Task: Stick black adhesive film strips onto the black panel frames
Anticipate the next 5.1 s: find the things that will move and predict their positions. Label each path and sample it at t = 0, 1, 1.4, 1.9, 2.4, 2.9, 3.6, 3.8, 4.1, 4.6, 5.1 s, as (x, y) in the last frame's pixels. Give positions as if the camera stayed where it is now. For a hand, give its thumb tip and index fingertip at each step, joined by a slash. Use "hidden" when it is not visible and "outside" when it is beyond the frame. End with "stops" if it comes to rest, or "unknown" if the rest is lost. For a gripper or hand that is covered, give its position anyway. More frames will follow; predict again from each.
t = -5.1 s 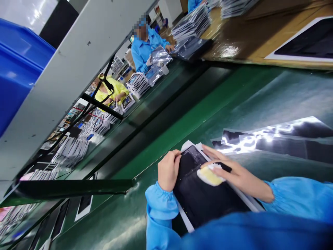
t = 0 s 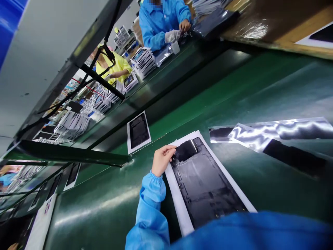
left hand: (176, 149)/(176, 148) (177, 150)/(179, 149) (177, 150)/(179, 150) (177, 151)/(180, 150) (177, 151)/(180, 150) (178, 151)/(180, 150) (179, 154)/(180, 150) (178, 154)/(180, 150) (179, 154)/(180, 150) (176, 158)/(180, 154) (174, 167)/(185, 162)

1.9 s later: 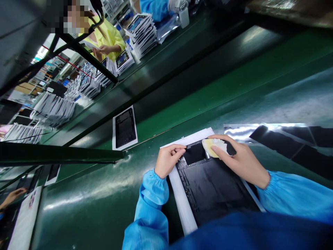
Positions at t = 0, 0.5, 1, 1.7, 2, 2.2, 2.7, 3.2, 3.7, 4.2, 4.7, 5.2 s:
yellow and white wiping pad: (214, 148) (215, 149) (215, 149) (214, 149) (214, 149) (214, 150) (213, 149) (208, 150) (210, 147) (218, 148) (227, 149) (225, 154)
small black adhesive film strip: (195, 153) (195, 153) (195, 154) (196, 153) (196, 154) (196, 154) (197, 153) (193, 154) (194, 152) (201, 151) stops
left hand: (184, 151)/(186, 149) (184, 151)/(186, 149) (184, 150)/(186, 149) (184, 153)/(186, 149) (184, 153)/(186, 149) (184, 153)/(186, 149) (182, 159)/(186, 153) (178, 169)/(192, 163) (179, 169)/(192, 163) (194, 162)/(204, 156) (197, 150)/(201, 143) (190, 140)/(191, 143)
right hand: (212, 146)/(208, 140) (212, 149)/(207, 143) (212, 148)/(207, 142) (211, 149)/(206, 144) (210, 149)/(206, 143) (210, 149)/(206, 144) (210, 148)/(205, 144) (201, 149)/(197, 144) (208, 146)/(203, 141) unknown

